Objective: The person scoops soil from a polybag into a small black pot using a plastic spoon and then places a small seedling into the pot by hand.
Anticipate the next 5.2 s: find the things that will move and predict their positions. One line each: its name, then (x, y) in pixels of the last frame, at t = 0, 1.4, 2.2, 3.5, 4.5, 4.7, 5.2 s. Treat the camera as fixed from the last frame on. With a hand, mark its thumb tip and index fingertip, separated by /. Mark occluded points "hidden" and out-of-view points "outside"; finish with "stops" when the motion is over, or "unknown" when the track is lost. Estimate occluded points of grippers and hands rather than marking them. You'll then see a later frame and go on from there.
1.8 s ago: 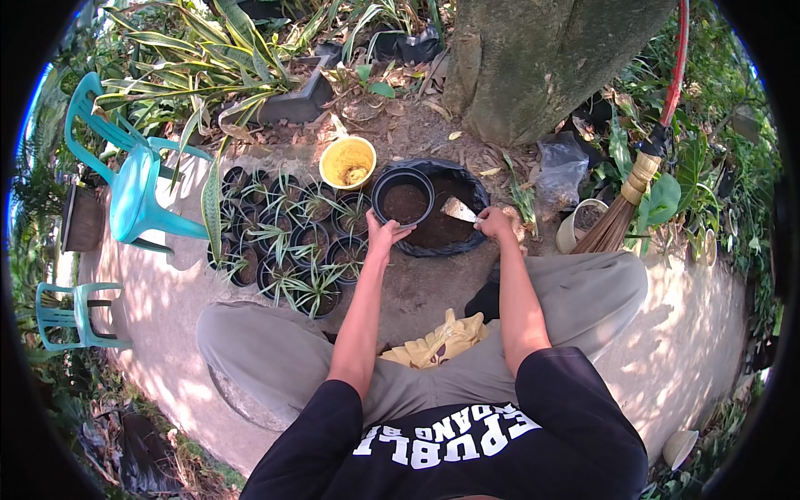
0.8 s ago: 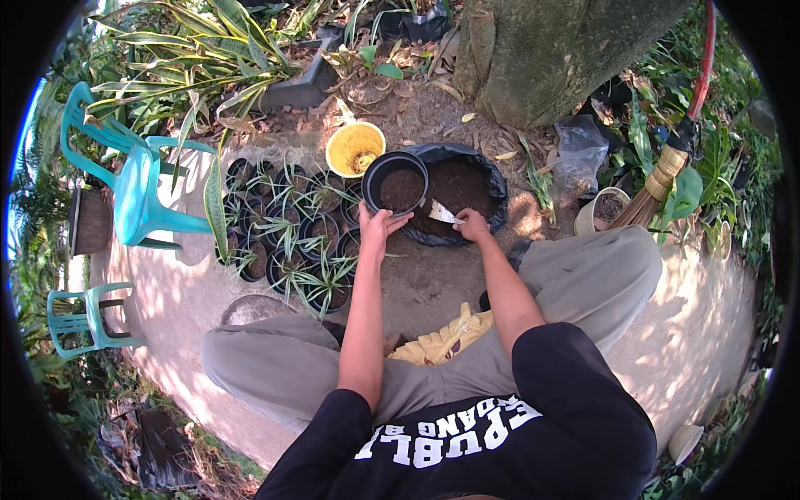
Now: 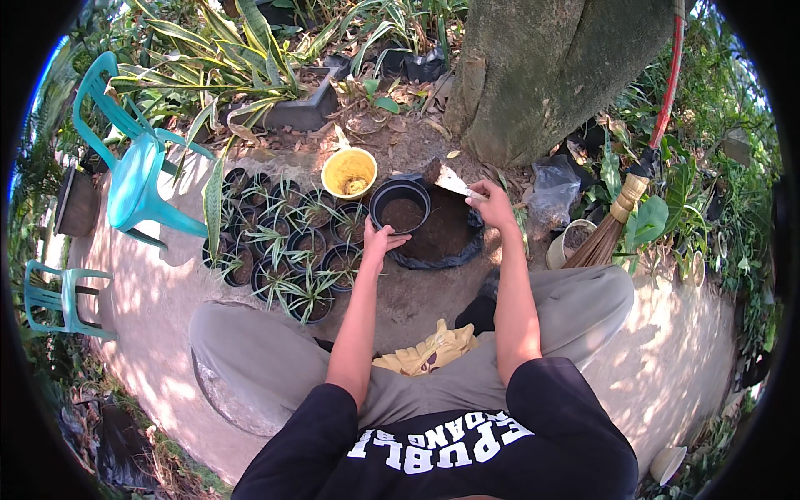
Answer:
small black plastic pot: (400, 207) (389, 205) (382, 203) (412, 207) (410, 207) (411, 210) (398, 206)
white soil scoop: (452, 182) (433, 259) (415, 251) (446, 180) (442, 175) (440, 172) (445, 197)
left hand: (390, 229)/(382, 213) (378, 228)/(373, 211) (372, 227)/(365, 209) (399, 226)/(388, 208) (397, 228)/(385, 209) (397, 231)/(388, 212) (390, 229)/(381, 212)
right hand: (469, 201)/(474, 190) (447, 270)/(451, 261) (421, 262)/(428, 255) (458, 196)/(461, 185) (454, 193)/(458, 179) (456, 191)/(461, 178) (457, 217)/(461, 209)

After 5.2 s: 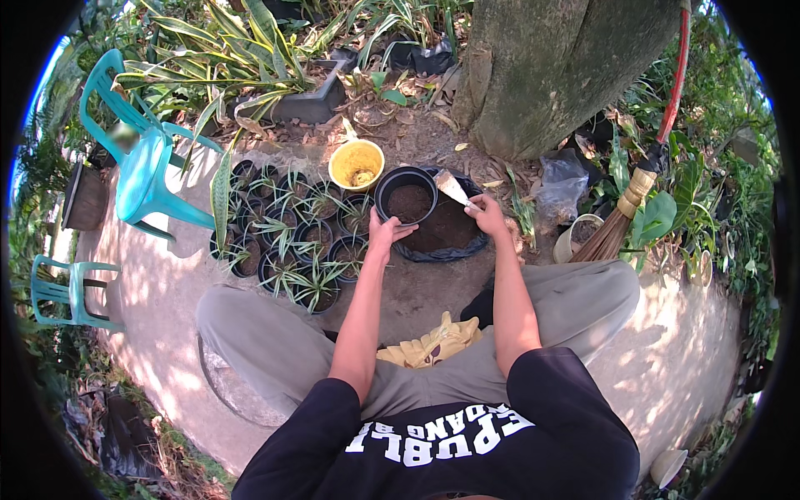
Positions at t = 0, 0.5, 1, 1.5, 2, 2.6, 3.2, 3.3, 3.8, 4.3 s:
small black plastic pot: (406, 197) (405, 195) (387, 182) (377, 188) (373, 188) (406, 196) (420, 197) (419, 197) (417, 198) (408, 193)
white soil scoop: (454, 189) (449, 234) (430, 231) (421, 223) (418, 220) (462, 188) (457, 172) (454, 171) (445, 176) (450, 170)
left hand: (397, 220)/(389, 203) (398, 219)/(389, 202) (378, 209)/(372, 190) (367, 214)/(361, 195) (362, 213)/(359, 197) (396, 215)/(391, 202) (407, 216)/(397, 200) (406, 217)/(397, 200) (405, 217)/(390, 199) (400, 215)/(390, 199)
right hand: (465, 210)/(470, 201) (460, 246)/(466, 238) (441, 245)/(446, 238) (429, 235)/(434, 229) (423, 232)/(429, 225) (470, 204)/(476, 196) (469, 190)/(475, 179) (466, 189)/(472, 179) (464, 193)/(469, 180) (469, 188)/(474, 177)

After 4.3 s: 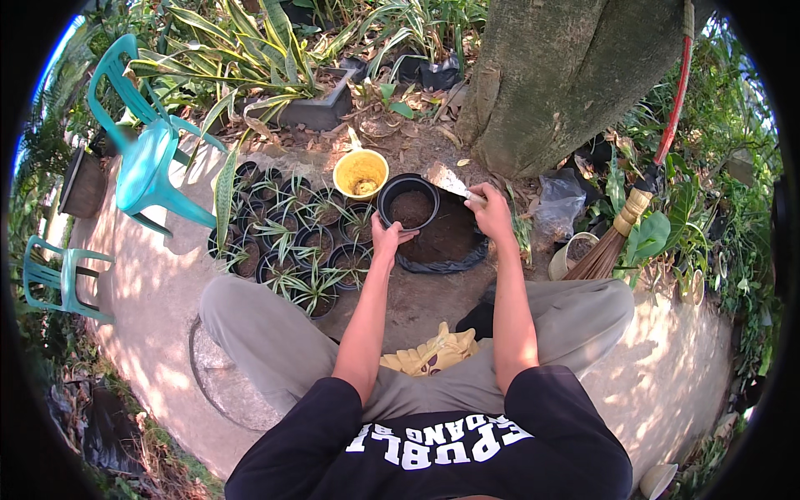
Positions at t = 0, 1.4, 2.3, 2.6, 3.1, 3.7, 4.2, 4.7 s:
small black plastic pot: (409, 204) (396, 200) (377, 199) (376, 200) (378, 199) (376, 201) (391, 198) (412, 206)
white soil scoop: (451, 182) (453, 232) (444, 215) (427, 224) (436, 238) (417, 241) (444, 227) (475, 193)
left hand: (400, 225)/(390, 209) (386, 221)/(376, 207) (367, 223)/(357, 206) (365, 223)/(355, 206) (367, 223)/(357, 206) (366, 223)/(357, 207) (380, 220)/(370, 205) (401, 225)/(390, 205)
right hand: (468, 201)/(474, 191) (463, 246)/(469, 241) (447, 231)/(453, 226) (433, 237)/(437, 229) (443, 247)/(446, 238) (422, 250)/(427, 243) (451, 237)/(454, 229) (484, 208)/(488, 196)

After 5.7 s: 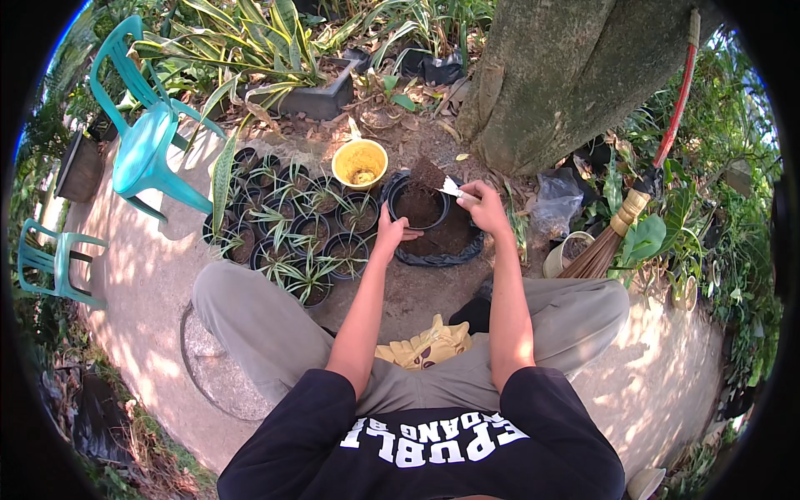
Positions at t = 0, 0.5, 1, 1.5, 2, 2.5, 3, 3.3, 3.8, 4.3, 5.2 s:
small black plastic pot: (419, 203) (418, 203) (414, 200) (414, 201) (422, 209) (413, 202) (383, 186) (372, 188) (367, 192) (380, 194) (414, 201)
white soil scoop: (450, 186) (449, 185) (441, 178) (440, 186) (447, 184) (453, 221) (440, 226) (434, 222) (426, 218) (430, 214) (450, 175)
left hand: (406, 224)/(395, 200) (404, 222)/(391, 200) (404, 221)/(391, 201) (406, 223)/(391, 205) (409, 228)/(395, 208) (401, 222)/(391, 205) (371, 209)/(363, 193) (361, 212)/(352, 195) (356, 217)/(347, 197) (369, 217)/(358, 201) (401, 218)/(394, 201)
right hand: (460, 199)/(464, 190) (459, 199)/(463, 189) (461, 201)/(465, 190) (458, 207)/(462, 197) (460, 204)/(465, 194) (461, 238)/(468, 233) (447, 241)/(453, 237) (439, 235)/(445, 230) (430, 230)/(435, 225) (437, 229)/(443, 224) (463, 195)/(468, 185)

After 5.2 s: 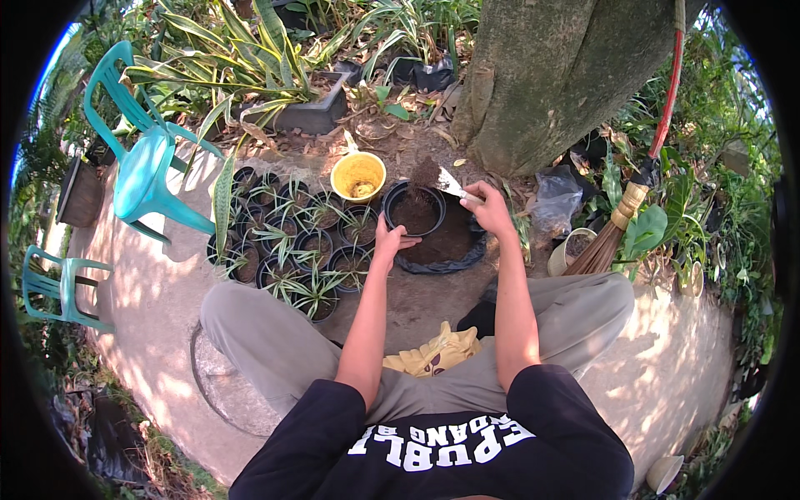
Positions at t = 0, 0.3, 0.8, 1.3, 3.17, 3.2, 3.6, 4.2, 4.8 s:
small black plastic pot: (415, 210) (412, 210) (405, 205) (394, 202) (376, 211) (376, 211) (373, 214) (378, 204) (394, 203)
white soil scoop: (449, 182) (443, 183) (449, 181) (453, 198) (439, 221) (438, 220) (412, 224) (422, 225) (465, 196)
left hand: (403, 229)/(395, 211) (400, 230)/(390, 210) (402, 230)/(389, 210) (388, 224)/(375, 208) (370, 236)/(360, 218) (369, 237)/(360, 218) (365, 239)/(356, 221) (370, 228)/(360, 212) (388, 222)/(374, 207)
right hand: (463, 201)/(467, 191) (460, 200)/(465, 189) (465, 202)/(470, 191) (463, 219)/(467, 213) (441, 232)/(447, 228) (440, 232)/(446, 227) (417, 235)/(420, 228) (427, 235)/(431, 228) (471, 208)/(477, 200)

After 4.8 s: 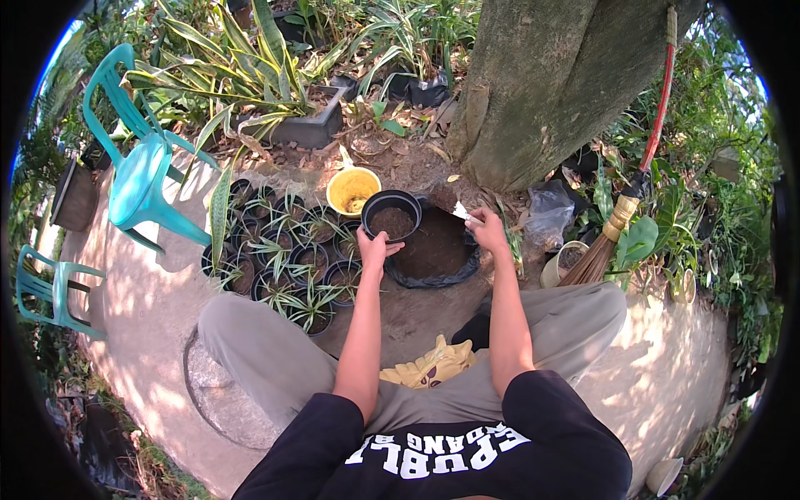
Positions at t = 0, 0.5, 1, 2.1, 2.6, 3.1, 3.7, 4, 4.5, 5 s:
small black plastic pot: (391, 217) (411, 222) (409, 219) (400, 219) (386, 217) (376, 216) (363, 218) (360, 222) (357, 224) (369, 218)
white soil scoop: (461, 211) (454, 198) (447, 196) (439, 195) (445, 210) (432, 257) (418, 249) (410, 246) (406, 242) (419, 248)
left hand: (385, 236)/(371, 222) (400, 239)/(390, 224) (398, 241)/(388, 223) (395, 243)/(382, 224) (380, 240)/(367, 223) (368, 240)/(356, 223) (355, 245)/(343, 227) (352, 249)/(341, 229) (349, 250)/(338, 231) (362, 243)/(348, 226)
right hand: (467, 223)/(473, 215) (462, 210)/(467, 202) (456, 209)/(462, 199) (453, 212)/(458, 203) (455, 229)/(460, 222) (443, 271)/(450, 265) (426, 262)/(431, 256) (416, 257)/(423, 251) (408, 250)/(414, 245) (421, 256)/(427, 250)

